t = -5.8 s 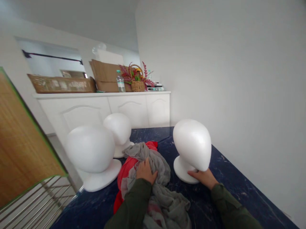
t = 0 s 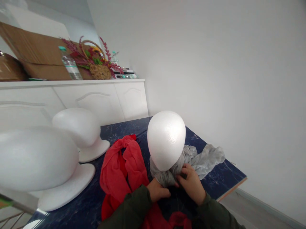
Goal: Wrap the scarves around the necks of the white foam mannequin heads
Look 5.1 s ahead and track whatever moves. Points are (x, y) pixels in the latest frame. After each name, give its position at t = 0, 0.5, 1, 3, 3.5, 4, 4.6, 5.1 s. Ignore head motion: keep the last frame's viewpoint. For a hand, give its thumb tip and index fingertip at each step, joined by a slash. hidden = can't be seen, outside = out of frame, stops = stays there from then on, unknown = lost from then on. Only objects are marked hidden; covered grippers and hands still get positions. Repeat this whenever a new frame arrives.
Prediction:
white foam mannequin head: (166, 141) (166, 141) (166, 141) (161, 124) (175, 110) (173, 112) stops
gray scarf: (179, 168) (182, 166) (178, 166) (164, 154) (170, 131) stops
coral pink scarf: (123, 172) (123, 172) (123, 172) (123, 172) (123, 172) (123, 172) (110, 180) (112, 175)
left hand: (171, 198)/(180, 188) (169, 185)/(177, 176) (162, 170)/(166, 161) (150, 158)/(152, 153) (154, 166)/(155, 158) (153, 167)/(155, 160) (110, 168)/(103, 166) (99, 161)/(100, 160)
right hand: (178, 177)/(177, 180) (164, 200)/(170, 186) (187, 166)/(189, 168) (176, 144)/(171, 147) (178, 126)/(176, 125) (175, 130)/(182, 127) (138, 153)/(143, 146) (146, 147)/(141, 147)

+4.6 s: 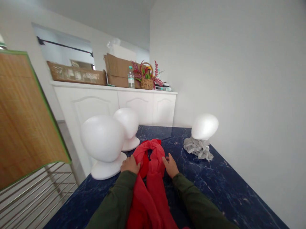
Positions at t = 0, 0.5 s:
coral pink scarf: (152, 172) (158, 169)
left hand: (139, 162)/(134, 159) (135, 153)/(135, 153)
right hand: (163, 158)/(168, 153) (171, 154)/(167, 153)

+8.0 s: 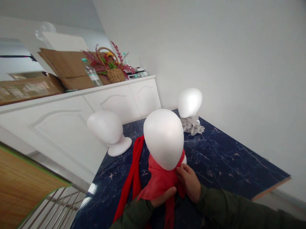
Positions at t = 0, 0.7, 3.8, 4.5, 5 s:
coral pink scarf: (162, 181) (162, 178) (215, 139) stops
bright red scarf: (133, 175) (133, 175) (133, 175) (149, 160) (162, 169)
left hand: (172, 191)/(170, 169) (164, 179)/(168, 170) (157, 167)/(159, 160) (153, 169)/(157, 159) (128, 155)/(126, 153)
right hand: (176, 167)/(181, 173) (175, 179)/(176, 177) (228, 141)/(228, 137) (176, 162)/(170, 167) (161, 168)/(163, 174)

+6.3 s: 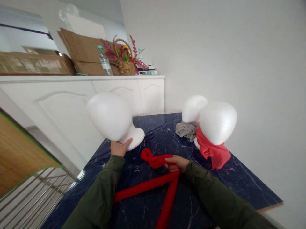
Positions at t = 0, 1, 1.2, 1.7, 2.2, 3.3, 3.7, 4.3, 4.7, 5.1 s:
white foam mannequin head: (112, 120) (148, 160) (141, 172) stops
bright red scarf: (165, 170) outside outside outside (126, 225) (187, 188) (188, 203) (150, 220) (157, 225) (146, 223)
left hand: (131, 139)/(119, 136) (157, 190)/(145, 172) (147, 225)/(132, 202) outside outside/(12, 213) (121, 180)/(121, 180) (139, 215)/(145, 208) unknown
right hand: (165, 159)/(167, 167) outside outside outside (222, 194)/(224, 208) (173, 160)/(172, 158) (175, 180)/(176, 168) (158, 225)/(156, 216) (169, 196)/(168, 196) (184, 179)/(181, 175)

